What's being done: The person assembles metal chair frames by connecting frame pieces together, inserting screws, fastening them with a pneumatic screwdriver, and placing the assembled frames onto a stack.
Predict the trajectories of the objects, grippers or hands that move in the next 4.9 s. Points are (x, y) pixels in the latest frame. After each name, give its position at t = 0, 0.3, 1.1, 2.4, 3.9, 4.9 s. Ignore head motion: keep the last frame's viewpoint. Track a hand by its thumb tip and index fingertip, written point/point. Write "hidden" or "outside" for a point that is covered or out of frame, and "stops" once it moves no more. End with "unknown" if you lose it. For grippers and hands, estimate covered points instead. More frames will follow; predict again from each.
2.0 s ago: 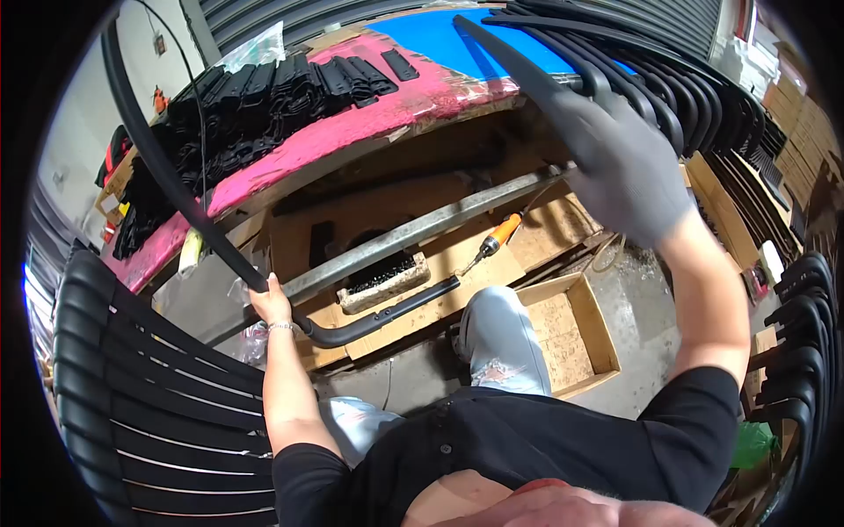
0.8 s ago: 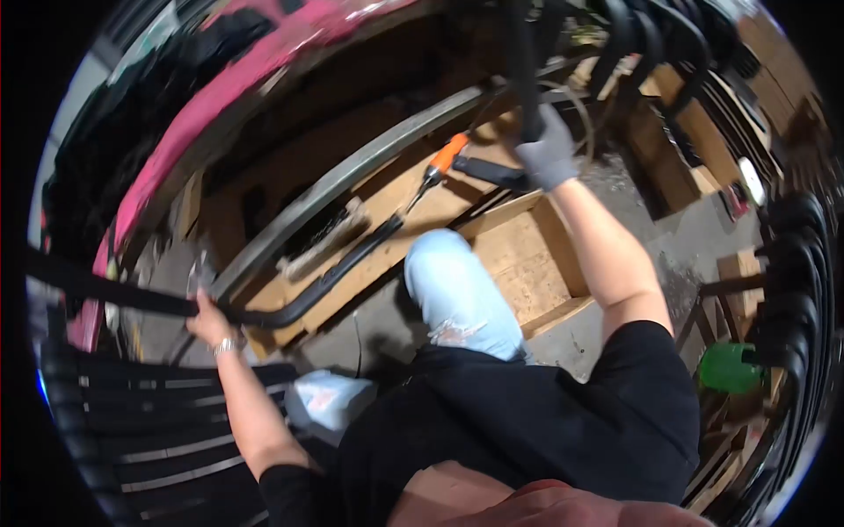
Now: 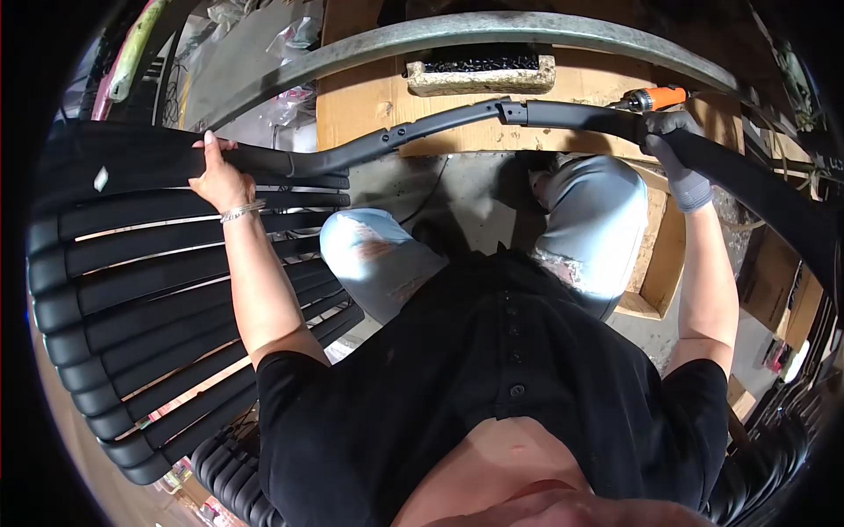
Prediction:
black padded frame piece with crossbar: (244, 161) (242, 152) (250, 129) (238, 116) stops
black padded L-shaped frame piece: (712, 161) (726, 141) (711, 101) (679, 56) (666, 77) (666, 77)
orange pneumatic screwdriver: (662, 97) (662, 97) hidden hidden (702, 121) (576, 99)
left hand: (210, 134)/(211, 140) (211, 125)/(212, 130) (220, 102)/(224, 106) (463, 80)/(449, 66) (475, 59)/(480, 61) (453, 191)/(449, 188)
right hand: (653, 136)/(665, 131) (670, 127)/(678, 121) (651, 103)/(654, 90) (644, 79)/(639, 68) (708, 136)/(679, 81) (547, 123)/(508, 94)

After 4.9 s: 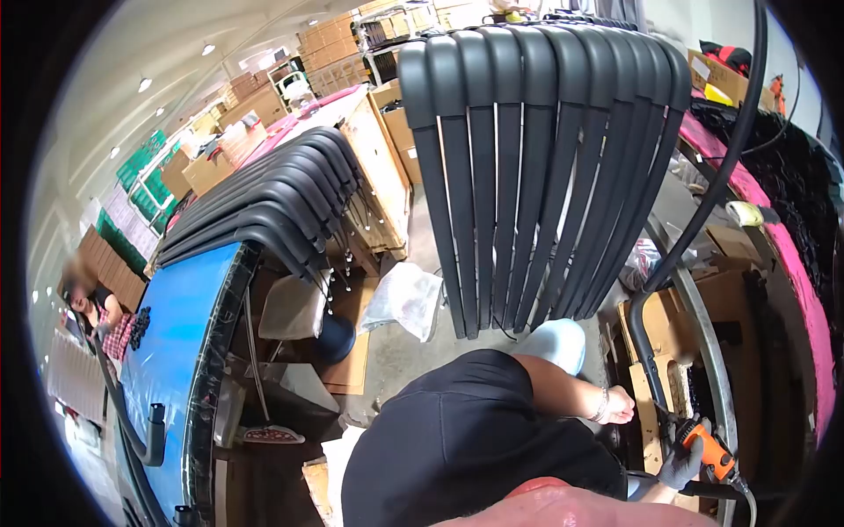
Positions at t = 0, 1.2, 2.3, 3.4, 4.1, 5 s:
left hand: (633, 409)/(634, 406) (651, 397)/(651, 393) (649, 400)/(647, 402) (646, 396)/(646, 395) (648, 396)/(646, 398) (655, 414)/(652, 413)
right hand: (702, 441)/(705, 420) (703, 446)/(717, 427) (701, 451)/(715, 429) (704, 446)/(709, 425) (704, 446)/(702, 423) (695, 455)/(706, 448)

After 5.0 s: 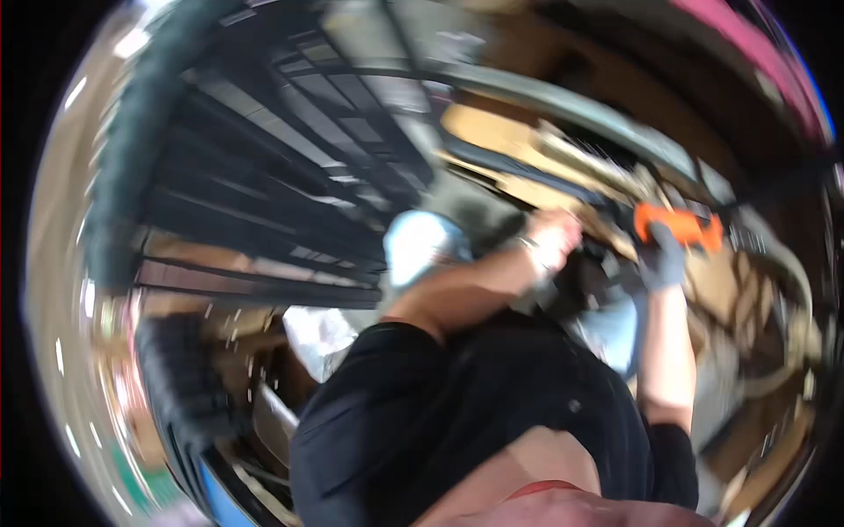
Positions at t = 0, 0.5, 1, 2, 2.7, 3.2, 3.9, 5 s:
black padded frame piece with crossbar: (415, 66) (415, 66) (415, 66) (414, 87) (432, 86) (431, 89) (430, 87) (410, 82)
orange pneumatic screwdriver: (673, 225) (665, 195) (631, 159) (631, 148) (629, 153) (629, 153) (632, 149) (626, 143)
small black screws: hidden (597, 195) hidden hidden hidden hidden hidden (513, 195)
left hand: (569, 218)/(565, 221) (589, 194)/(586, 191) (559, 190)/(562, 188) (387, 126)/(379, 127) (424, 121)/(422, 122) (419, 141)/(421, 135) (413, 145)/(413, 143) (508, 189)/(506, 185)
right hand: (655, 225)/(660, 203) (641, 188)/(660, 173) (598, 166)/(606, 161) (604, 156)/(614, 147) (604, 161)/(612, 154) (601, 156)/(609, 153) (604, 156)/(613, 149) (591, 152)/(604, 151)

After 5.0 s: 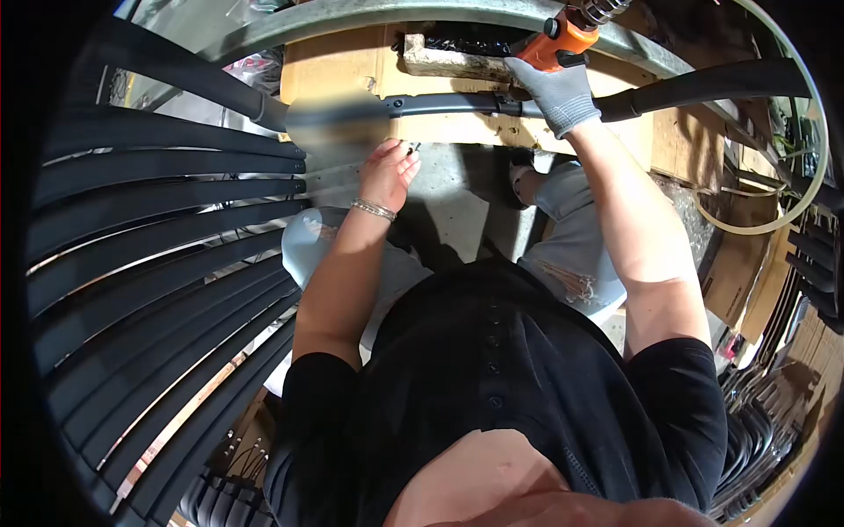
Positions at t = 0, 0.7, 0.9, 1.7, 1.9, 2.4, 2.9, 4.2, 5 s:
black padded frame piece with crossbar: (211, 84) (214, 83) (216, 86) (217, 104) (217, 97) (215, 97) (209, 97) (207, 101) (206, 104)
left hand: (402, 144)/(397, 141) (204, 61)/(194, 68) (206, 47)/(194, 51) (202, 72)/(196, 76) (202, 66)/(199, 72) (202, 65)/(198, 71) (200, 64)/(189, 77) (202, 64)/(191, 71) (196, 74)/(187, 80)

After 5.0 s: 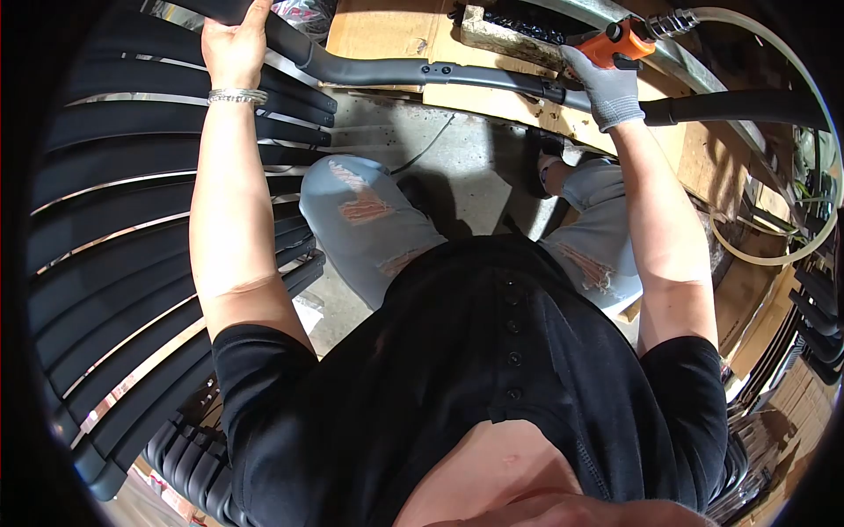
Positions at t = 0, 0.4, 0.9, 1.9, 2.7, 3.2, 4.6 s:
black padded frame piece with crossbar: (264, 24) (277, 19) (277, 19) (277, 19) (277, 19) (277, 19) (302, 12)
black padded L-shaped frame piece: (725, 105) (725, 105) (725, 105) (725, 105) (725, 105) (725, 105) (780, 108)
orange pneumatic screwdriver: (615, 42) (607, 37) (614, 40) (643, 97) (657, 102) (648, 96) (721, 100)
small black screws: hidden (393, 125) (459, 126) (501, 90) (538, 84) (547, 91) hidden
left hand: outside (384, 105)/(383, 106) (452, 121)/(452, 114) (492, 81)/(492, 82) (531, 76)/(528, 76) (550, 95)/(546, 90) (571, 92)/(569, 85)
right hand: (566, 54)/(577, 54) (565, 54)/(574, 45) (571, 52)/(577, 48) (590, 86)/(593, 67) (615, 86)/(625, 65) (604, 83)/(612, 72) (682, 73)/(688, 71)

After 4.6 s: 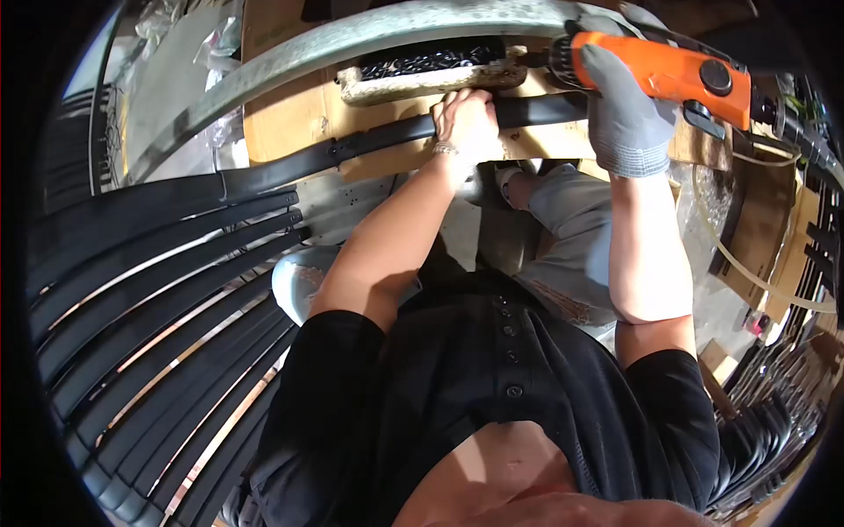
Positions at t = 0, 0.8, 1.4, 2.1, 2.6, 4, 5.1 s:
black padded frame piece with crossbar: (178, 198) (195, 192) (172, 208) (172, 208) (172, 208) (172, 208) (159, 223)
orange pneumatic screwdriver: (659, 72) (673, 78) (652, 65) (674, 82) (666, 137) (558, 84) (509, 62)
small black screws: hidden hidden hidden hidden (451, 104) (458, 127) hidden
left hand: (491, 107)/(488, 98) (491, 92)/(477, 87) (515, 99)/(503, 91) (509, 83)/(501, 75) (437, 102)/(440, 103) (454, 134)/(449, 132) (111, 192)/(113, 191)
right hand: (588, 56)/(598, 46) (604, 71)/(606, 69) (632, 71)/(649, 51) (657, 88)/(669, 72) (593, 139)/(597, 83) (503, 104)/(512, 70) (462, 100)/(477, 84)

